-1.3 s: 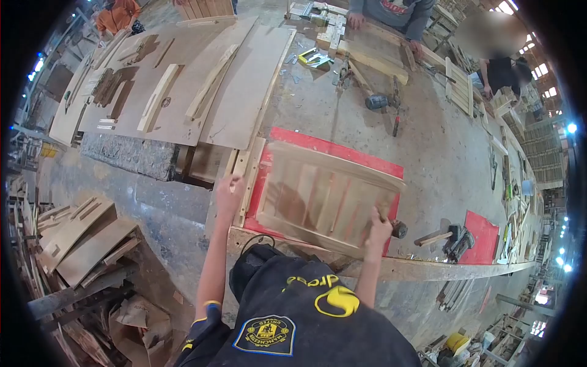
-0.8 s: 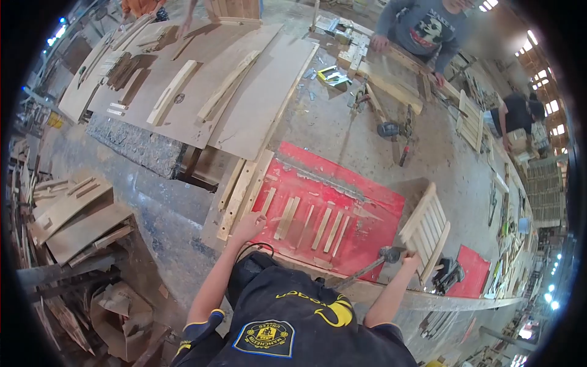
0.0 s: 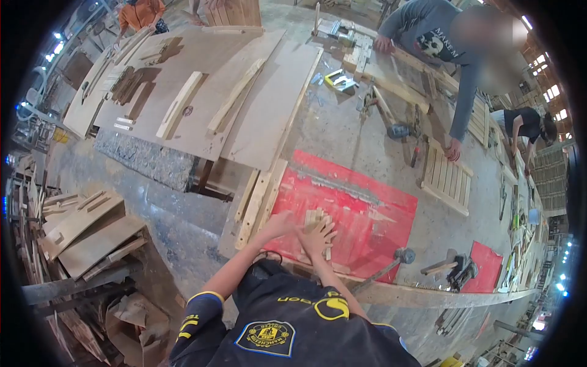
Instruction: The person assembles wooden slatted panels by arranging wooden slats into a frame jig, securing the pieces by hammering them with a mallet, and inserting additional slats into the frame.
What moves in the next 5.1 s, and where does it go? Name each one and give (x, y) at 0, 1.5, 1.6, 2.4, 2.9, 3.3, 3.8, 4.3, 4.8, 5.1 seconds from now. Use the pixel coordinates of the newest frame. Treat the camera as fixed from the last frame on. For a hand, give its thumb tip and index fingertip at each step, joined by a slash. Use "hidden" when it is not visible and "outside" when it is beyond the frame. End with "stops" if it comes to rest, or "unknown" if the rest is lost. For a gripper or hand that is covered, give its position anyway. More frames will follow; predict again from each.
slatted wooden panel: (234, 14) (234, 14) (234, 14) (234, 14) (234, 14) (262, 79) (261, 117) (324, 218) (327, 233) (313, 237)
bunch of thin wooden spacer sticks: (316, 228) (326, 229) (318, 223) (325, 246) (336, 218) (325, 225) (350, 231) (378, 261) (375, 254) (365, 258)
long mortised wooden rail: (237, 94) (339, 173) (339, 171) (342, 175) stops
left hand: (294, 223)/(293, 217) (355, 191)/(352, 189) (337, 175)/(335, 163) (333, 177)/(334, 164) (296, 150)/(297, 149) (250, 101)/(253, 105) (254, 150)/(256, 148) (311, 241)/(316, 243) (294, 242)/(296, 232) (282, 252)/(283, 245)
right hand: (296, 229)/(328, 219) (311, 233)/(326, 225) (313, 233)/(327, 225) (320, 251)/(329, 247) (333, 220)/(332, 222) (321, 229)/(321, 229) (346, 228)/(348, 225) (376, 256)/(376, 254) (375, 247)/(379, 247) (365, 253)/(368, 252)

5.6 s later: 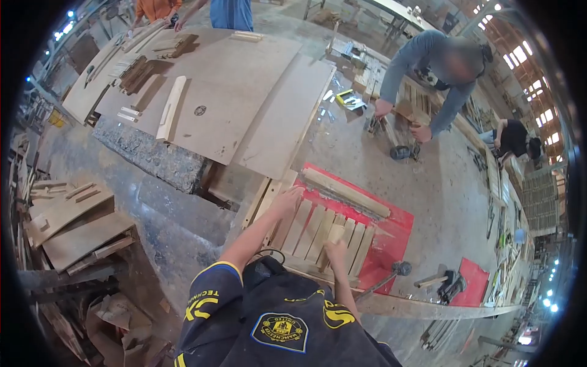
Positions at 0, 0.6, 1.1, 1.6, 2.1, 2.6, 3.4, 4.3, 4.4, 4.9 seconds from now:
bunch of thin wooden spacer sticks: (332, 244) (300, 221) (299, 223) (297, 225) (311, 223) (308, 230) (305, 234) (323, 239) (322, 237) (329, 238)
left hand: (298, 202)/(302, 191) (295, 204)/(302, 193) (297, 203)/(301, 194) (295, 207)/(298, 201) (304, 208)/(309, 198) (281, 177)/(281, 175) (288, 231)/(289, 231) (312, 212)/(322, 201) (314, 212)/(325, 202) (323, 211)/(332, 200)
right hand: (326, 242)/(330, 243) (291, 220)/(299, 216) (290, 220)/(299, 222) (285, 229)/(296, 228) (305, 220)/(311, 222) (301, 227)/(310, 227) (301, 227)/(306, 224) (322, 238)/(325, 238) (319, 236)/(324, 237) (325, 237)/(327, 236)

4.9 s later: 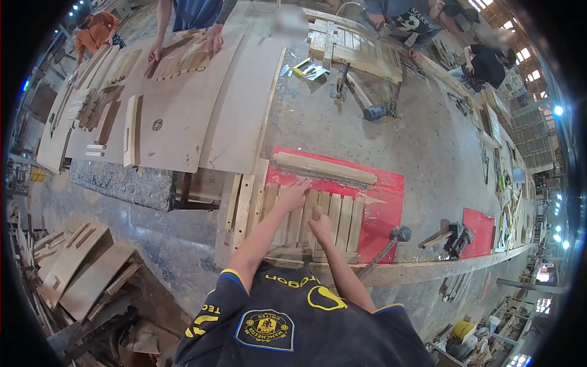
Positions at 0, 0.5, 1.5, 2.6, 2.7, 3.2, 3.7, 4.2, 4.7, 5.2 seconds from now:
bunch of thin wooden spacer sticks: (316, 220) (322, 209) (330, 211) (354, 196) (349, 196) (354, 245) (362, 206) (355, 212) hidden hidden
long mortised wooden rail: (325, 168) (325, 168) (325, 168) (325, 168) (325, 168) (325, 168) (325, 168) (325, 168) (327, 170) (315, 187)
dark mallet with metal handle: (397, 239) (397, 239) (397, 239) (397, 239) (397, 239) (397, 239) (397, 239) (397, 239) (399, 236) (371, 242)
left hand: (303, 194)/(310, 181) (305, 197)/(314, 187) (325, 202)/(333, 186) (336, 200)/(342, 191) (334, 201)/(341, 192) (347, 194)/(356, 185) (346, 208)/(356, 193) (340, 213)/(341, 202) (329, 174)/(336, 158) (318, 191)/(322, 176)
right hand: (312, 220)/(314, 219) (318, 208)/(323, 207) (328, 212)/(330, 213) (347, 195)/(351, 200) (344, 201)/(347, 205) (338, 223)/(340, 225) (358, 201)/(367, 196) (353, 220)/(355, 221) (396, 232)/(406, 237) (367, 250)/(369, 252)

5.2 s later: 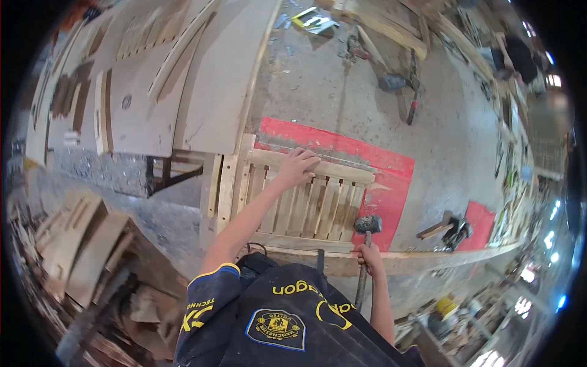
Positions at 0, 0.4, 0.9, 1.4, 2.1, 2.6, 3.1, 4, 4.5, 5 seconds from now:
dark mallet with metal handle: (368, 230) (372, 131) (277, 143) (345, 157) (401, 121) (393, 203) (368, 201) (514, 136) (477, 102) (414, 112)
left hand: (313, 177)/(320, 160) (331, 182)/(331, 163) (331, 188)/(330, 172) (321, 219)/(305, 198) (321, 221)/(311, 195) (288, 175)/(292, 157) (279, 172)/(288, 158) (278, 168)/(287, 156) (281, 170)/(286, 157) (279, 170)/(278, 157)
right hand: (361, 246)/(363, 248) (359, 151)/(361, 160) (284, 157)/(290, 159) (352, 162)/(359, 162) (397, 146)/(396, 154) (382, 203)/(379, 209) (362, 218)/(368, 219) (498, 157)/(492, 166) (468, 164)/(470, 161) (408, 169)/(410, 173)

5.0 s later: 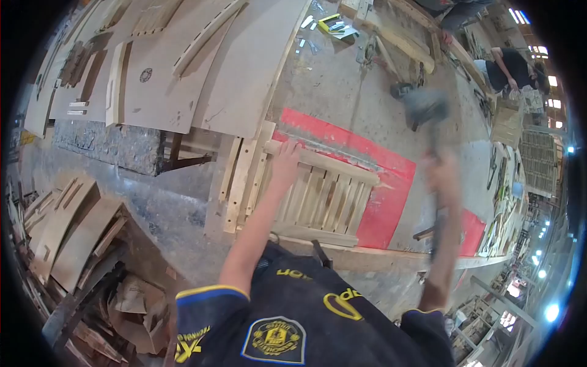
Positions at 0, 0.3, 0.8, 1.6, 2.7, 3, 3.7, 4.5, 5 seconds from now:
slatted wooden panel: (316, 198) (316, 198) (316, 198) (311, 195) (446, 217) (470, 165) (409, 23) stops
long mortised wooden rail: (323, 162) (323, 161) (323, 161) (326, 161) (430, 203) (464, 141) hidden hidden hidden
long mortised wooden rail: (206, 35) (206, 35) (206, 35) (206, 35) (206, 35) (206, 35) (206, 35) (206, 35) (215, 22)
dark mallet with metal handle: (427, 116) (483, 72) (440, 119) (406, 226) stops
left hand: (298, 158)/(298, 146) (304, 213)/(295, 206) (301, 217)/(294, 210) (219, 228)/(214, 225) (224, 237)/(226, 232) (226, 232)/(228, 230) (222, 219)/(222, 213) (253, 186)/(250, 181) (182, 68)/(166, 58)
right hand: (422, 161)/(423, 166) (527, 51)/(519, 49) (430, 163)/(427, 168) (361, 209)/(363, 217) (444, 236)/(440, 233) (454, 200)/(449, 199) (361, 238)/(364, 238) (293, 210)/(329, 195) (311, 213)/(323, 204)

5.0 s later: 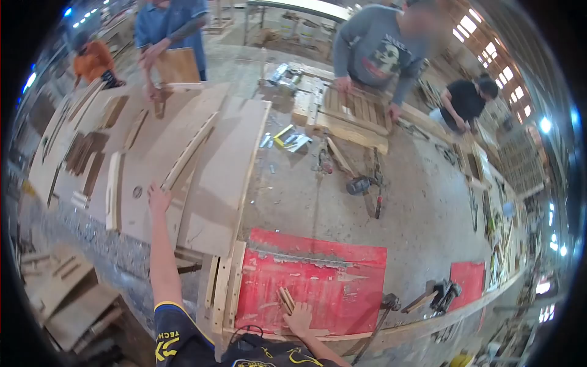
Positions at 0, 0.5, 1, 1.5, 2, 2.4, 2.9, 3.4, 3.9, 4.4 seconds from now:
bunch of thin wooden spacer sticks: (290, 305) (342, 302) (360, 314) (362, 303) (339, 307) (305, 308) (306, 308) (350, 323) (334, 322) (336, 325)
long mortised wooden rail: (188, 150) (268, 259) (308, 292) (300, 242) stops
left hand: (166, 191)/(153, 181) (308, 289)/(312, 284) (312, 300)/(321, 290) (306, 254)/(312, 238) (308, 309)/(308, 294) (328, 327)/(322, 310) (330, 319)/(328, 318) (365, 339)/(366, 336) (358, 343)/(356, 340) (358, 346)/(353, 344)
right hand: (286, 314)/(297, 305) (340, 297)/(343, 295) (356, 318)/(361, 314) (364, 302)/(369, 300) (342, 308)/(347, 308) (311, 328)/(310, 321) (340, 320)/(324, 321) (371, 323)/(363, 327) (351, 319)/(331, 316) (342, 320)/(328, 321)

